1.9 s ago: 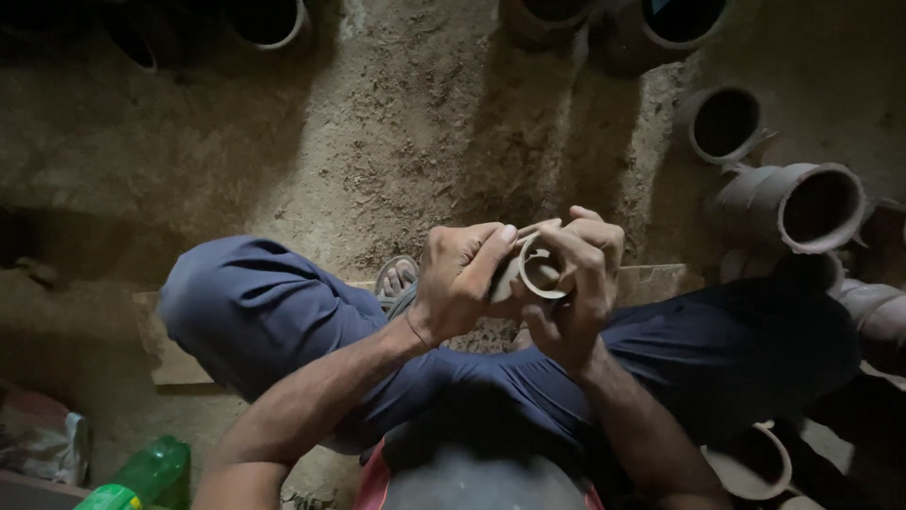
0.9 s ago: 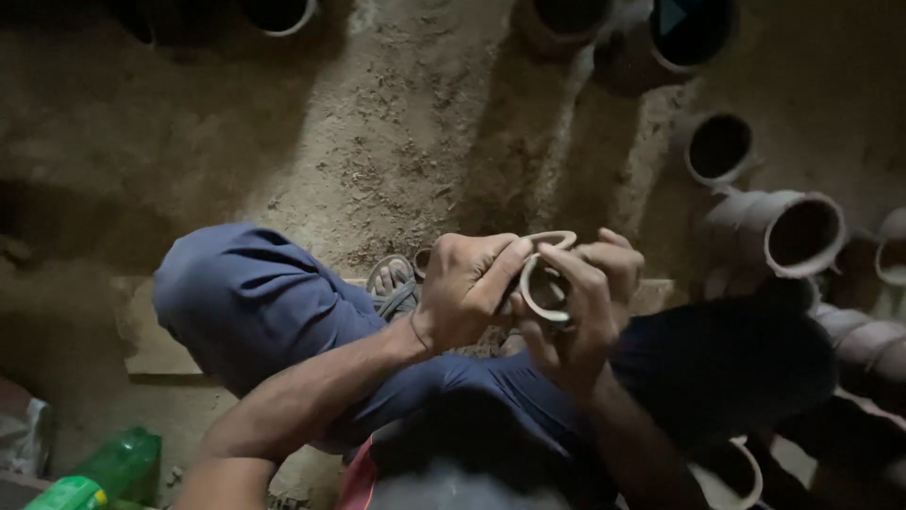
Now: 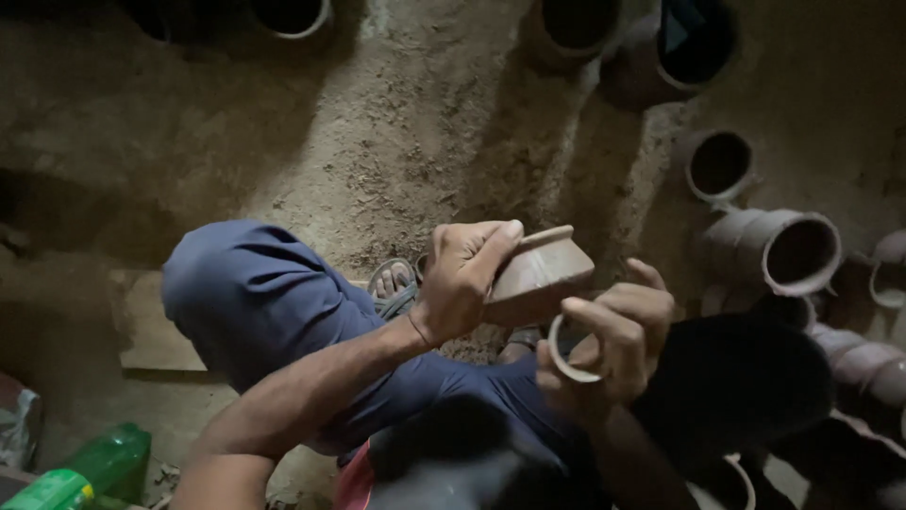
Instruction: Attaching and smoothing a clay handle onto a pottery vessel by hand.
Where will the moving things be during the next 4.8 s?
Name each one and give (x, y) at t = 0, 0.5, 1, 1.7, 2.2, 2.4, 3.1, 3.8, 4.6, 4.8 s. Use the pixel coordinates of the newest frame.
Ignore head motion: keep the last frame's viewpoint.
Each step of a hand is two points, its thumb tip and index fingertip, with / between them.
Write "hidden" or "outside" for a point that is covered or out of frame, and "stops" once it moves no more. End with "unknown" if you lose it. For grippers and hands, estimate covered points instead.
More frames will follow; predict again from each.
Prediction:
small clay pot: (538, 273) (539, 275) (535, 269) (541, 267) (511, 238) (507, 232) (518, 244) (508, 264) (519, 239) (515, 240)
ring-shaped scraping tool: (578, 347) (567, 301) (564, 301) (597, 258) (617, 231) (587, 269) (555, 294) (568, 272) (569, 301) (550, 304)
left hand: (514, 225)/(510, 264) (518, 220)/(512, 270) (515, 218)/(520, 265) (516, 255)/(532, 274) (468, 181)/(514, 198) (451, 174)/(507, 192) (468, 193)/(520, 205) (493, 290)/(498, 290) (465, 184)/(514, 199) (453, 188)/(509, 198)
right hand: (540, 356)/(570, 295) (530, 297)/(569, 266) (529, 297)/(567, 266) (586, 233)/(559, 218) (593, 232)/(638, 214) (568, 269)/(614, 246) (530, 296)/(562, 269) (577, 275)/(568, 251) (567, 285)/(585, 264) (528, 310)/(555, 279)

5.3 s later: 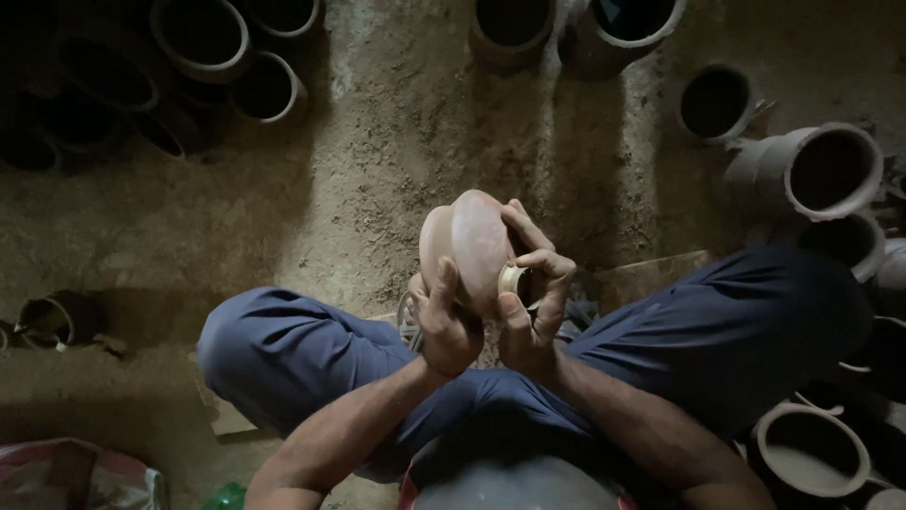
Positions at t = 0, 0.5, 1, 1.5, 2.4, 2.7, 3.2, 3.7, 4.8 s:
small clay pot: (467, 254) (496, 273) (482, 253) (474, 244) (490, 267) (498, 269) (491, 254) (474, 241) (502, 246)
ring-shaped scraping tool: (518, 285) (540, 246) (538, 225) (512, 291) (574, 207) (596, 211) (544, 227) (503, 305) (536, 224)
left hand: (438, 263)/(476, 243) (504, 321)/(502, 296) (426, 209)/(471, 213) (409, 218)/(468, 206) (440, 270)/(454, 254) (454, 270)/(476, 289) (461, 257)/(493, 275) (457, 260)/(443, 229) (468, 260)/(487, 271)
right hand: (503, 288)/(520, 259) (554, 244)/(538, 227) (543, 222)/(542, 205) (491, 301)/(512, 264) (568, 198)/(562, 186) (584, 220)/(601, 161) (511, 243)/(524, 200) (468, 321)/(508, 261) (508, 236)/(532, 195)

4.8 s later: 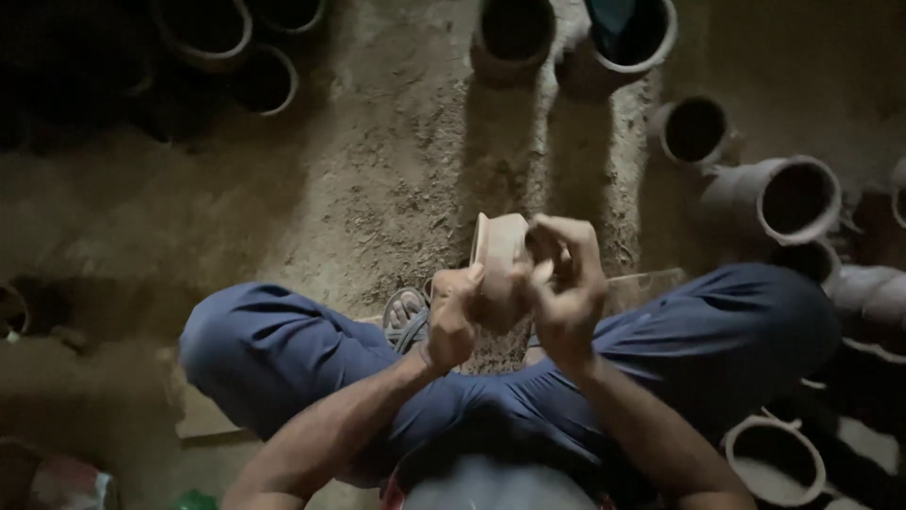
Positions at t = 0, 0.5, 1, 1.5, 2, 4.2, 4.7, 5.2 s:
small clay pot: (501, 269) (502, 262) (477, 253) (528, 290) outside outside outside outside
ring-shaped scraping tool: (542, 248) (546, 244) (485, 331) (701, 331) outside outside outside outside
left hand: (468, 281)/(485, 292) (454, 272)/(461, 297) (424, 227)/(464, 216) (547, 384)/(544, 348) outside unknown
right hand: (516, 258)/(538, 221) (518, 275)/(542, 225) (464, 323)/(490, 308) (719, 337)/(679, 303) outside outside outside outside

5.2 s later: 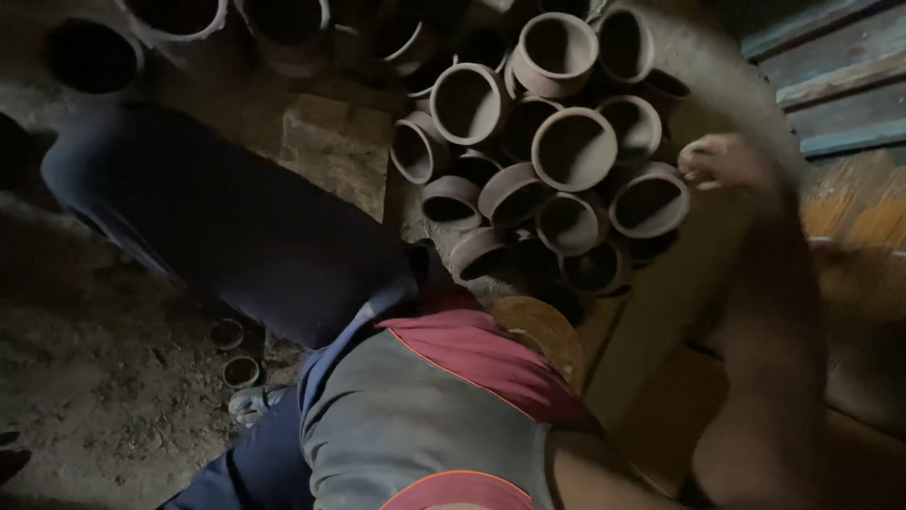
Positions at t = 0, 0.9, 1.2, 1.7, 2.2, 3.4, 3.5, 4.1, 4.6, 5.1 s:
small clay pot: outside outside outside outside (14, 331) (194, 376) (205, 377) (184, 349) (166, 376) (184, 375)
ring-shaped scraping tool: (694, 159) (7, 0) outside outside outside (12, 441) (2, 451) outside (27, 420) (25, 403)
left hand: (62, 353)/(47, 326) outside/(86, 467) outside/(115, 502) (150, 476)/(151, 462) (7, 486)/(73, 466) (119, 483)/(84, 476) (127, 488)/(84, 474) (19, 503)/(44, 467) (57, 507)/(5, 506) (91, 500)/(30, 469)
right hand: (686, 157)/(682, 159) outside/(14, 18) outside outside outside (14, 454)/outside (4, 458)/outside outside (34, 439)/(15, 395) outside

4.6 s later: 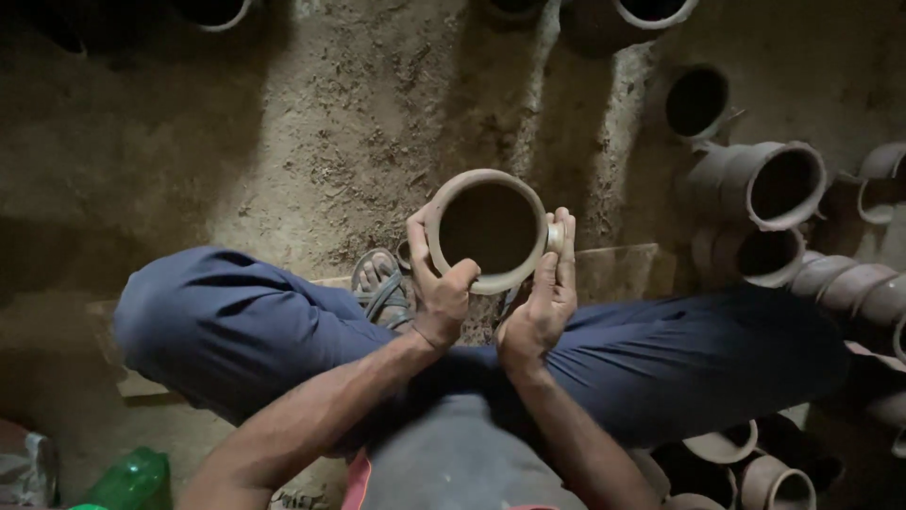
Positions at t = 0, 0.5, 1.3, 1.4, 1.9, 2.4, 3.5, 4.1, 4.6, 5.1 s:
small clay pot: (487, 231) (512, 265) (509, 251) (513, 257) (517, 260) (516, 268) stops
ring-shaped scraping tool: (555, 237) (568, 232) (589, 225) (598, 232) (615, 200) (576, 230) (572, 228) (588, 228) (580, 230) (578, 231)
left hand: (470, 265)/(445, 206) (477, 289)/(484, 222) (477, 274)/(473, 221) (478, 280)/(478, 222) (478, 285)/(484, 222) (480, 294)/(490, 223) (476, 286)/(492, 219) stops
right hand: (551, 256)/(567, 217) (547, 230)/(527, 198) (599, 237)/(602, 200) (615, 240)/(633, 198) (591, 212)/(604, 176) (571, 237)/(554, 216) (561, 227)/(547, 218) (585, 225)/(563, 213) (569, 232)/(555, 221) (567, 233)/(555, 222)

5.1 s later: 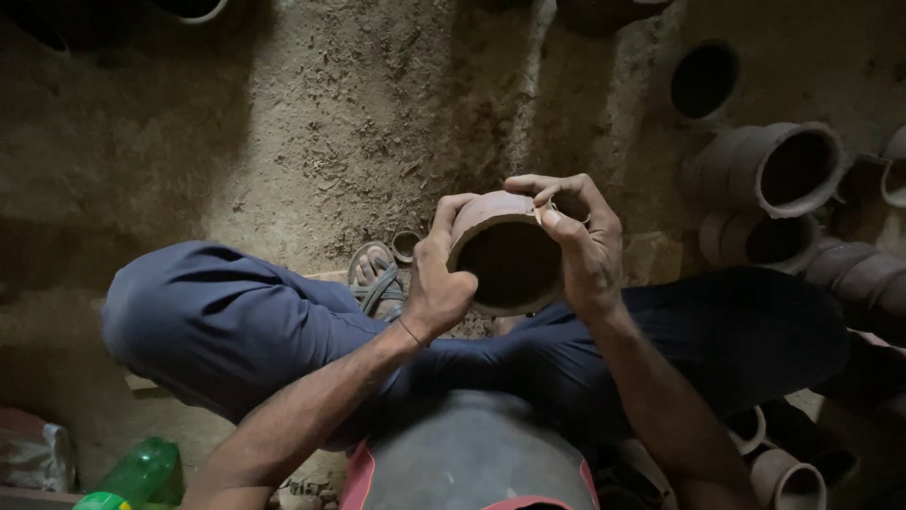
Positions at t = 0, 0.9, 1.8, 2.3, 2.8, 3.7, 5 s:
small clay pot: (508, 254) (503, 250) (484, 220) (465, 199) (483, 245) (459, 203) (479, 216)
ring-shaped scraping tool: (563, 210) (576, 208) (573, 174) (530, 172) (527, 219) (537, 172) (544, 161)
left hand: (463, 270)/(479, 202) (459, 271)/(474, 206) (453, 250)/(445, 195) (444, 230)/(426, 188) (442, 260)/(445, 207) (446, 240)/(418, 189) (485, 238)/(445, 188)
right hand: (551, 212)/(540, 201) (569, 213)/(552, 195) (554, 180)/(579, 125) (536, 194)/(525, 144) (523, 217)/(488, 176) (551, 185)/(545, 143) (560, 172)/(549, 137)

